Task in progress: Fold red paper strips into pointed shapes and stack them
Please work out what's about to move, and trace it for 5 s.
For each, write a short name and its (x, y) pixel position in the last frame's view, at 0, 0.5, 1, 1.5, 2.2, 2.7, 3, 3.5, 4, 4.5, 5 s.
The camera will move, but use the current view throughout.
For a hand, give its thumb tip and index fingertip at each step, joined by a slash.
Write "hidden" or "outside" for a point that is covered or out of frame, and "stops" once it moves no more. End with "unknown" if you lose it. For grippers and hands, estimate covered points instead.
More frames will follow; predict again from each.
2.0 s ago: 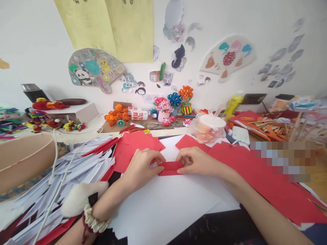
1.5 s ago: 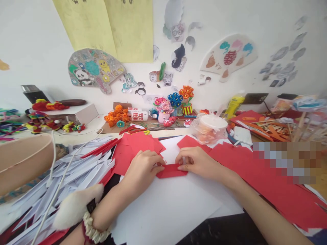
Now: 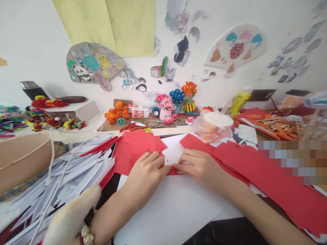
left hand: (166, 168)/(169, 170) (166, 168)/(170, 171) (164, 168)/(170, 171) (164, 168)/(171, 171) (165, 166)/(167, 168) (167, 167)/(167, 168) (163, 167)/(167, 168) (166, 172)/(168, 175) (162, 176)/(168, 177) (158, 171)/(166, 168) (167, 168)/(167, 168)
right hand: (178, 168)/(175, 169) (180, 167)/(181, 173) (180, 170)/(179, 173) (178, 169)/(175, 170) (177, 169)/(174, 171) (180, 167)/(176, 169) (183, 167)/(175, 167) (184, 168)/(174, 172) (183, 171)/(176, 172) (196, 171)/(179, 165) (182, 165)/(177, 162)

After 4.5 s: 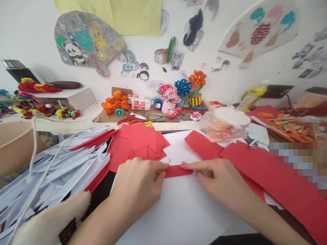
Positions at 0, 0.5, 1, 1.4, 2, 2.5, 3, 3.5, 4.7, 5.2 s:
narrow folded red paper strip: (175, 171) (178, 178) (179, 185) (181, 185) (181, 168) (184, 173) hidden (58, 151) (30, 161) (30, 161)
left hand: (158, 172)/(167, 168) (168, 169)/(168, 169) (166, 171)/(166, 176) (170, 182)/(164, 184) (167, 168)/(165, 173) (167, 164)/(167, 171) (125, 137)/(126, 145) (59, 146)/(68, 153) (130, 138)/(122, 135) (129, 139)/(122, 134)
right hand: (201, 173)/(183, 166) (186, 167)/(180, 163) (186, 170)/(182, 177) (195, 172)/(184, 175) (194, 166)/(190, 170) (183, 170)/(180, 170) (146, 138)/(149, 143) (162, 133)/(160, 138) (155, 145)/(156, 151) (154, 147)/(156, 152)

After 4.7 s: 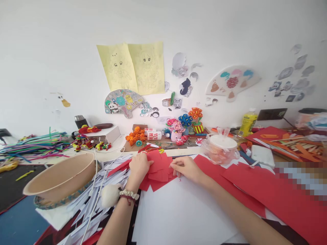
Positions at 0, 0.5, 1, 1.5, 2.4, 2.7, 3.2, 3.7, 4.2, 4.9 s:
small red paper rectangle: (157, 162) (158, 163) (155, 163) (155, 162) (166, 154) (170, 152) (176, 147) (177, 149) (172, 159) (171, 159)
left hand: (151, 162)/(145, 159) (150, 162)/(145, 159) (148, 164)/(142, 160) (147, 163)/(144, 161) (162, 148)/(166, 151) (168, 154)/(169, 150) (170, 157)/(177, 146) (174, 153)/(176, 148) (173, 150)/(174, 156) (173, 150)/(173, 151)
right hand: (169, 165)/(171, 171) (169, 167)/(170, 172) (169, 169)/(170, 174) (170, 171)/(170, 175) (169, 159)/(167, 160) (171, 158)/(171, 163) (175, 152)/(171, 156) (177, 151)/(174, 155) (172, 156)/(172, 162) (173, 157)/(171, 158)

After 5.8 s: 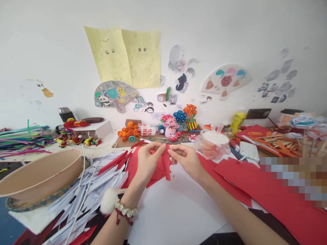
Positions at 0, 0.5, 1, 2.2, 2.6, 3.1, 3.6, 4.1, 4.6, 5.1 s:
small red paper rectangle: (166, 160) (169, 156) (172, 152) (172, 154) (175, 158) (174, 156) (172, 163) (172, 152) stops
left hand: (166, 145)/(167, 148) (172, 147)/(169, 159) (174, 151)/(173, 158) (173, 149)/(174, 157) (176, 155)/(174, 157) (177, 156)/(174, 154) (176, 152)/(174, 160) (173, 149)/(173, 155) (172, 149)/(170, 147) (172, 148)/(170, 147)
right hand: (169, 151)/(169, 152) (172, 148)/(172, 150) (177, 143)/(177, 145) (174, 146)/(170, 148) (176, 144)/(173, 148) (176, 145)/(172, 151) (174, 147)/(175, 155) (178, 143)/(170, 148) (169, 154)/(169, 150) (170, 156)/(169, 148)

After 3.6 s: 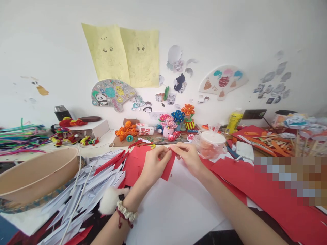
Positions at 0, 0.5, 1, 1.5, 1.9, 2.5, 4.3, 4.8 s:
small red paper rectangle: (169, 162) (169, 152) (168, 154) (169, 153) (167, 153) (169, 159) (162, 158) (163, 158)
left hand: (173, 152)/(172, 159) (170, 149)/(171, 154) (169, 148)/(168, 146) (169, 148)/(168, 146) (161, 145)/(164, 146) (163, 148)/(167, 146) (161, 145)/(160, 149) (162, 146)/(162, 149)
right hand: (171, 146)/(173, 155) (176, 142)/(168, 148) (167, 153)/(167, 149) (167, 155)/(166, 148) (169, 150)/(166, 146) (168, 151)/(164, 148) unknown

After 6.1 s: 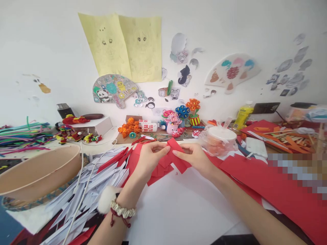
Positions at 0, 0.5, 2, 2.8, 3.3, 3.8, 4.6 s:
small red paper rectangle: (177, 155) (181, 157) (181, 159) (181, 159) (183, 158) (182, 160) (177, 138)
left hand: (173, 148)/(171, 149) (176, 150)/(174, 152) (171, 148)/(173, 152) (172, 149)/(172, 157) (173, 150)/(170, 159) (172, 152)/(172, 154) (176, 149)/(171, 151)
right hand: (174, 152)/(169, 149) (175, 152)/(171, 152) (174, 154)/(172, 155) (175, 153)/(173, 155) (176, 151)/(174, 152) (174, 155)/(172, 157) (176, 147)/(175, 151)

